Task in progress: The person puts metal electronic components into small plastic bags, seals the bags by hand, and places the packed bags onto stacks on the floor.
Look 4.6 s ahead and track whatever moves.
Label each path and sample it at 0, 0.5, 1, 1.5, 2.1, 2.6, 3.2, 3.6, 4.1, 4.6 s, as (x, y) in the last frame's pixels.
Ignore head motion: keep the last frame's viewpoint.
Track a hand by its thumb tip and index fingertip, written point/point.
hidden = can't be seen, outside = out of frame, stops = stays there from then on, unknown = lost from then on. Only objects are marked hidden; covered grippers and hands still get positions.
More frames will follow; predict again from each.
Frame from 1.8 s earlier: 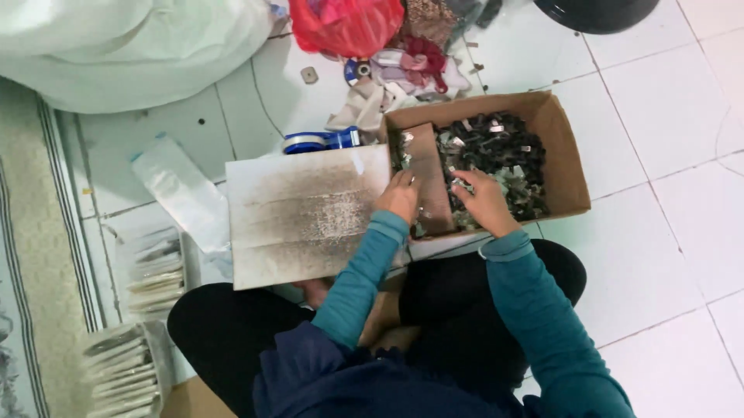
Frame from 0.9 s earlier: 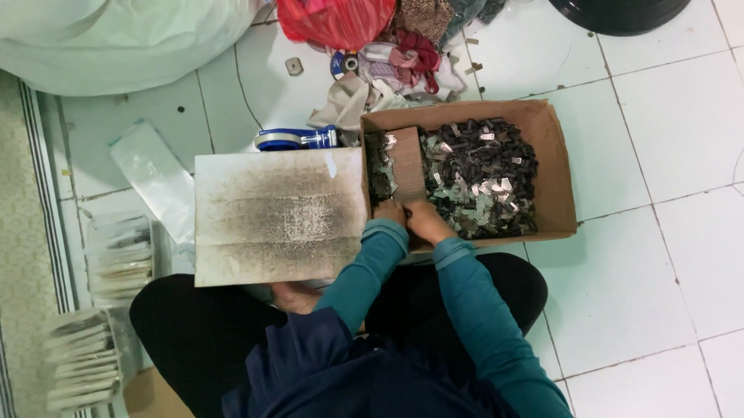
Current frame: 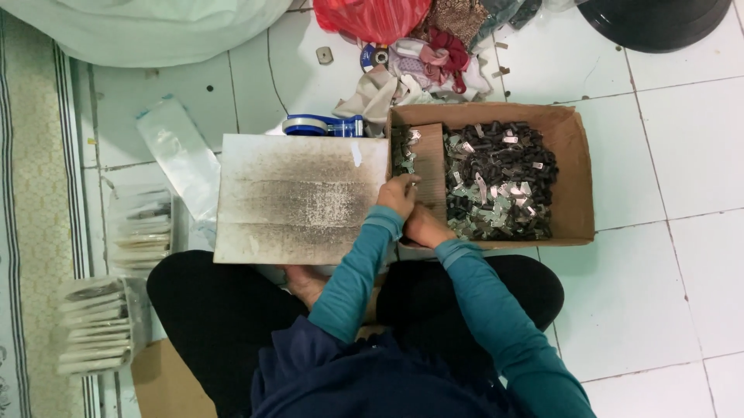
left hand: (414, 188)/(418, 179) (397, 175)/(403, 167) (402, 173)/(407, 166) (403, 169)/(409, 164) (408, 169)/(425, 174) (407, 176)/(426, 177) (393, 169)/(417, 163) (384, 169)/(410, 163) (385, 167)/(412, 160) (389, 168)/(417, 163)
right hand: (400, 222)/(405, 225) (426, 196)/(424, 186) (437, 191)/(436, 176) (428, 196)/(427, 170) (424, 187)/(416, 170) (433, 181)/(426, 164) (428, 208)/(424, 201) (422, 221)/(422, 213) (432, 195)/(440, 178) (444, 180)/(442, 172)

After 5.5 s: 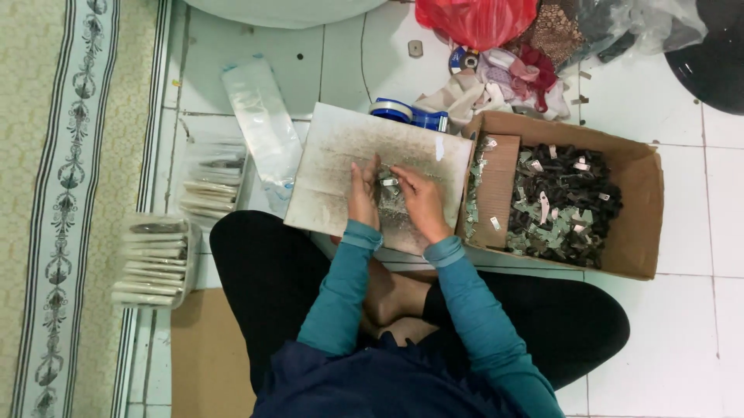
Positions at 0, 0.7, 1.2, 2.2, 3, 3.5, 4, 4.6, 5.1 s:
handful of small metal plates: (389, 186) (382, 173) (382, 173) (382, 173) (382, 173) (382, 173) (382, 173) (382, 173) hidden
handful of small metal plates: hidden hidden hidden (478, 192) (476, 191) (474, 191) (471, 190) (456, 186) (390, 172)
left hand: (348, 160)/(373, 151) (486, 191)/(472, 186) (480, 182)/(463, 179) (476, 170)/(488, 178) (465, 167)/(481, 173) (461, 168)/(479, 171) (451, 168)/(472, 171) (434, 167)/(455, 168) (373, 150)/(388, 146)
right hand: (401, 181)/(389, 169) (489, 202)/(490, 194) (461, 225)/(463, 214) (502, 196)/(491, 183) (506, 184)/(500, 175) (468, 207)/(470, 208) (493, 183)/(492, 177) (472, 184)/(475, 172) (400, 168)/(397, 155)

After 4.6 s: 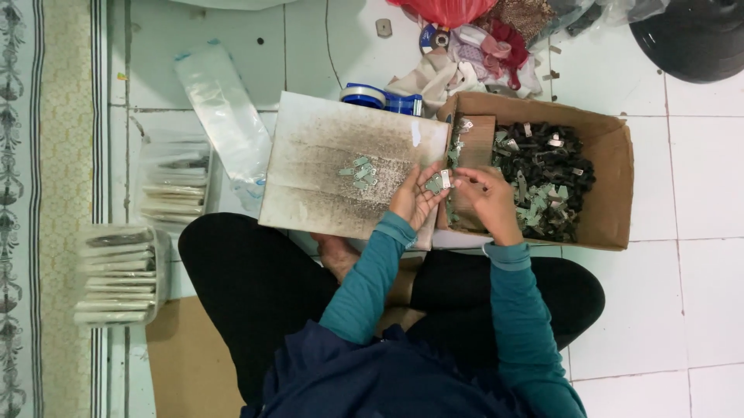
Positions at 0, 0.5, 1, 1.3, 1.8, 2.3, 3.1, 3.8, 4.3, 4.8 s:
handful of small metal plates: (437, 182) (366, 175) hidden hidden hidden hidden hidden hidden hidden hidden
handful of small metal plates: hidden hidden hidden hidden hidden (465, 193) (478, 183) (472, 184) stops
left hand: (413, 163)/(435, 163) (346, 153)/(362, 144) (465, 153)/(472, 156) (473, 164)/(462, 166) (470, 158)/(462, 159) (465, 152)/(458, 158) (456, 162)/(472, 166) (468, 188)/(470, 164) (472, 178)/(473, 166) (466, 169)/(472, 164)
right hand: (454, 183)/(457, 169) (377, 169)/(373, 154) (480, 175)/(482, 162) (456, 199)/(460, 191) (442, 209)/(442, 199) (474, 193)/(473, 175) (502, 182)/(495, 158) (504, 178)/(497, 160) (507, 178)/(504, 160) (500, 179)/(501, 160)

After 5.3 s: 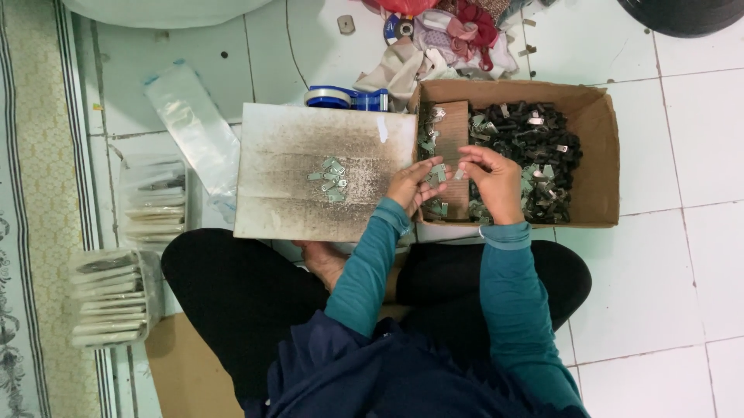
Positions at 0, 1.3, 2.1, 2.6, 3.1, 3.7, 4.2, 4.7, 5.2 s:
left hand: (429, 163)/(437, 155) (349, 146)/(357, 136) (430, 191)/(427, 185) (422, 190)/(422, 178) (427, 170)/(431, 153) (433, 162)/(433, 141) (432, 159)/(432, 140) (433, 166)/(438, 149) (434, 166)/(438, 150)
right hand: (460, 166)/(459, 150) (405, 153)/(393, 143) (429, 202)/(433, 196) (427, 200)/(431, 184) (413, 203)/(418, 199) (458, 170)/(456, 151) (464, 162)/(460, 154) (459, 156)/(459, 150) (452, 155)/(463, 135)

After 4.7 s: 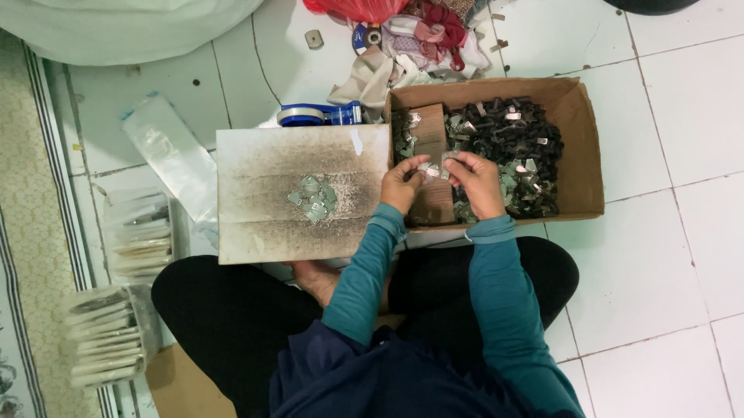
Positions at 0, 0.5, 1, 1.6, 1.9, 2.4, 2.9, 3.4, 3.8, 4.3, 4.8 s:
handful of small metal plates: (434, 170) (433, 170) (417, 175) (308, 205) hidden hidden hidden hidden hidden hidden hidden
small clear plastic bag: hidden hidden hidden hidden hidden hidden hidden (205, 199) (202, 224) (246, 206) (256, 229)
left hand: (422, 173)/(425, 157) (424, 174)/(426, 158) (412, 180)/(413, 162) (292, 218)/(294, 201) (222, 237)/(220, 219) (218, 230)/(222, 230) (216, 227)/(214, 218) (214, 230)/(211, 217) (214, 235)/(203, 216) (199, 247)/(202, 240) (192, 263)/(195, 267)
right hand: (447, 162)/(446, 156) (439, 161)/(449, 141) (426, 166)/(431, 145) (332, 188)/(325, 181) (269, 211)/(260, 207) (233, 227)/(240, 228) (233, 206)/(238, 209) (223, 218)/(229, 219) (206, 222)/(211, 217) (286, 161)/(285, 165) (303, 168)/(299, 153)

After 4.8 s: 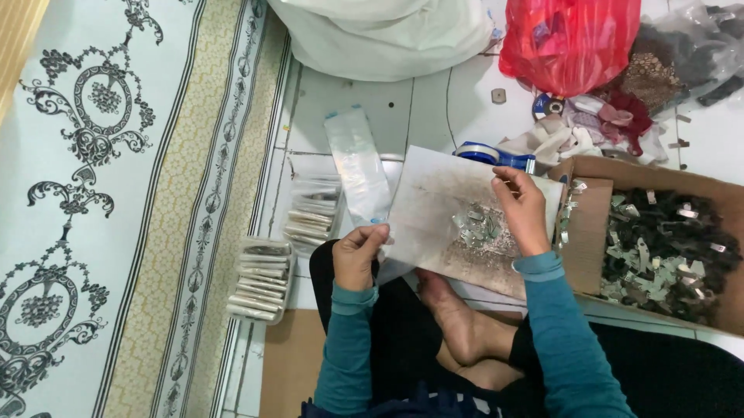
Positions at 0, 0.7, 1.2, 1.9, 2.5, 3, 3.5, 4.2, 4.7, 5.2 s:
small clear plastic bag: (442, 218) (440, 245) (459, 239) (449, 223) (463, 236) (428, 211) (444, 220) (449, 216) (439, 229) (441, 244)
left hand: (388, 228)/(386, 232) (443, 234)/(426, 237) (442, 235)/(445, 223) (438, 194)/(441, 184) (464, 205)/(464, 198) (407, 178)/(428, 167) (432, 197)/(451, 200) (425, 198)/(443, 182) (417, 217)/(432, 193) (425, 226)/(434, 206)
right hand: (495, 182)/(495, 170) (437, 249)/(446, 251) (477, 224)/(471, 224) (481, 235)/(492, 222) (490, 222)/(495, 218) (465, 205)/(464, 200) (457, 220)/(462, 216) (489, 194)/(491, 186) (445, 233)/(452, 222) (447, 222)/(453, 214)

